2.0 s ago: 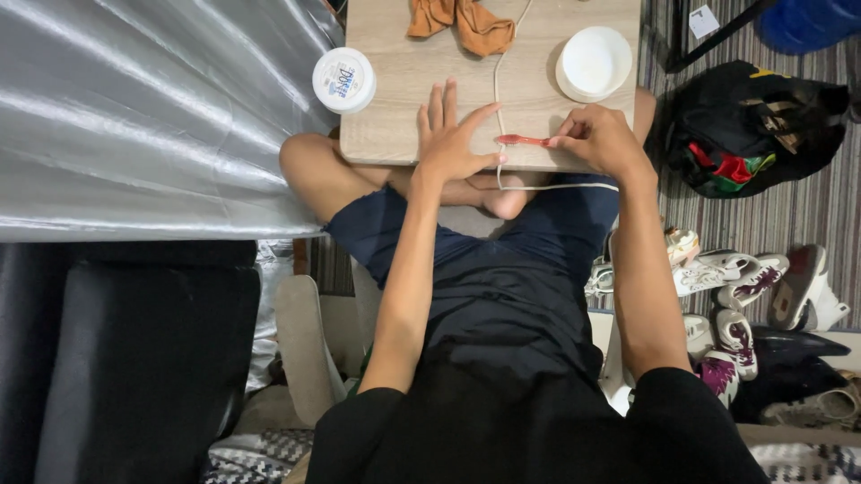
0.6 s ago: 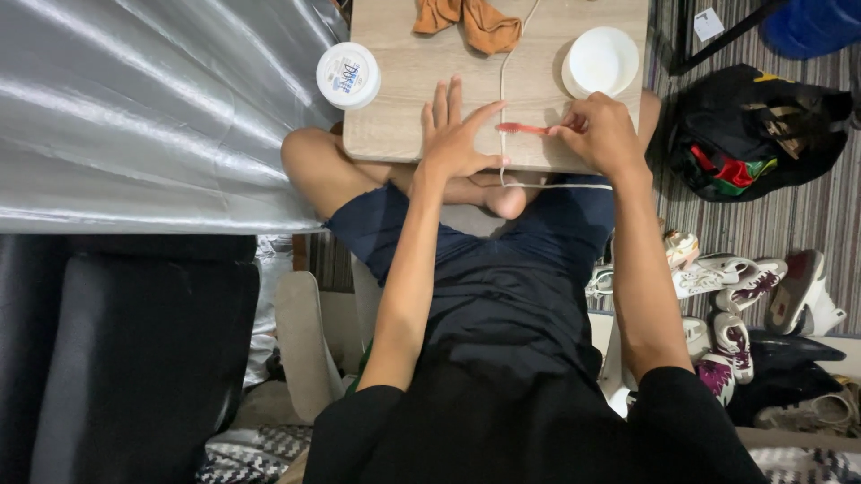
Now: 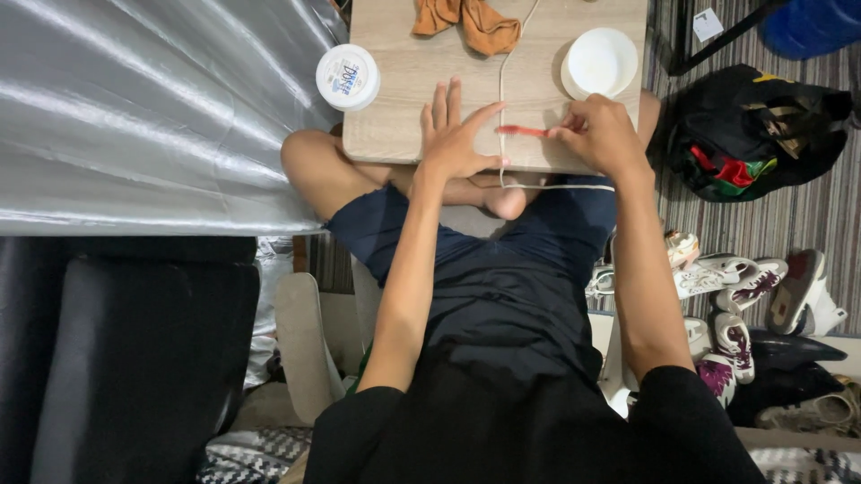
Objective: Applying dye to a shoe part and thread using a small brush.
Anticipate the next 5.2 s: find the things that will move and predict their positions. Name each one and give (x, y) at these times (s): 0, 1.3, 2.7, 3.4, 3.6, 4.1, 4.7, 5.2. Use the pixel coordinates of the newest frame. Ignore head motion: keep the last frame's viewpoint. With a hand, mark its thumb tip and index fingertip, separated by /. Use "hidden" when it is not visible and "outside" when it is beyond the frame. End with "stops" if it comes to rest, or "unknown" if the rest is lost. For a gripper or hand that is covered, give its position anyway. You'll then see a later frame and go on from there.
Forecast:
red toothbrush: (525, 132) (526, 117) (526, 118) (524, 123) (527, 134) (524, 114) (526, 114) (529, 131)
left hand: (507, 164)/(502, 103) (513, 145)/(502, 92) (514, 148)/(502, 91) stops
right hand: (551, 132)/(567, 135) (552, 122)/(561, 117) (551, 124)/(559, 118) (551, 125)/(560, 122) (555, 136)/(564, 136) (550, 120)/(559, 118) (551, 120)/(561, 119) (554, 134)/(565, 132)

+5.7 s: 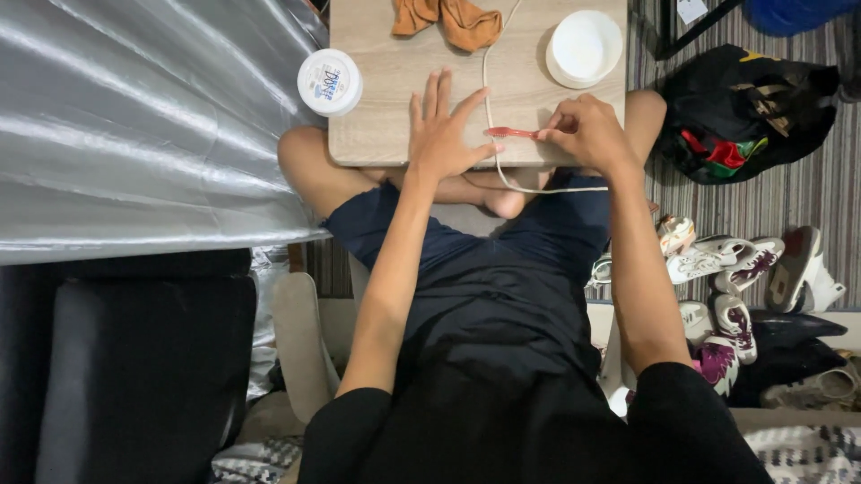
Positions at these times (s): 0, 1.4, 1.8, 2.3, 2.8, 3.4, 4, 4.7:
red toothbrush: (515, 133) (513, 112) (519, 116) (518, 133) (515, 131) (518, 137) (515, 137) (511, 123)
right hand: (539, 132)/(552, 136) (542, 116)/(553, 113) (548, 121)/(558, 121) (544, 133)/(560, 134) (542, 131)/(556, 131) (543, 137)/(562, 135) (541, 135)/(562, 134) (539, 123)/(554, 122)

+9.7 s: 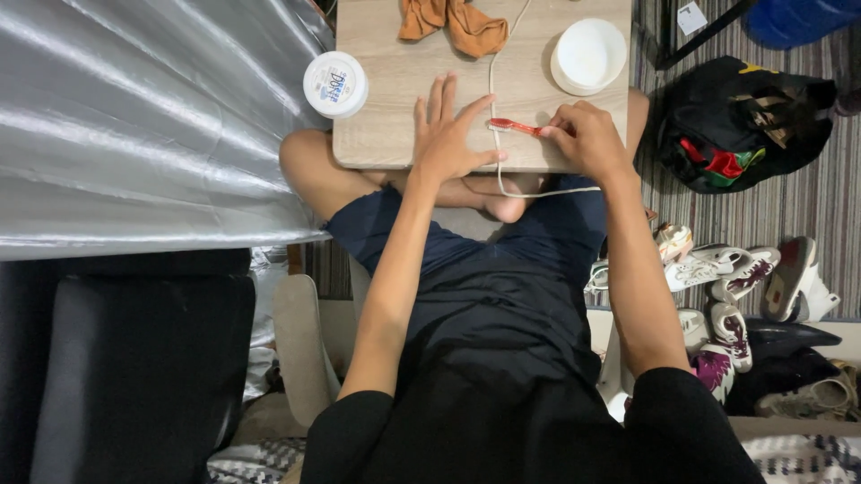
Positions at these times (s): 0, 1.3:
right hand: (543, 131)/(551, 132) (544, 119)/(538, 116)

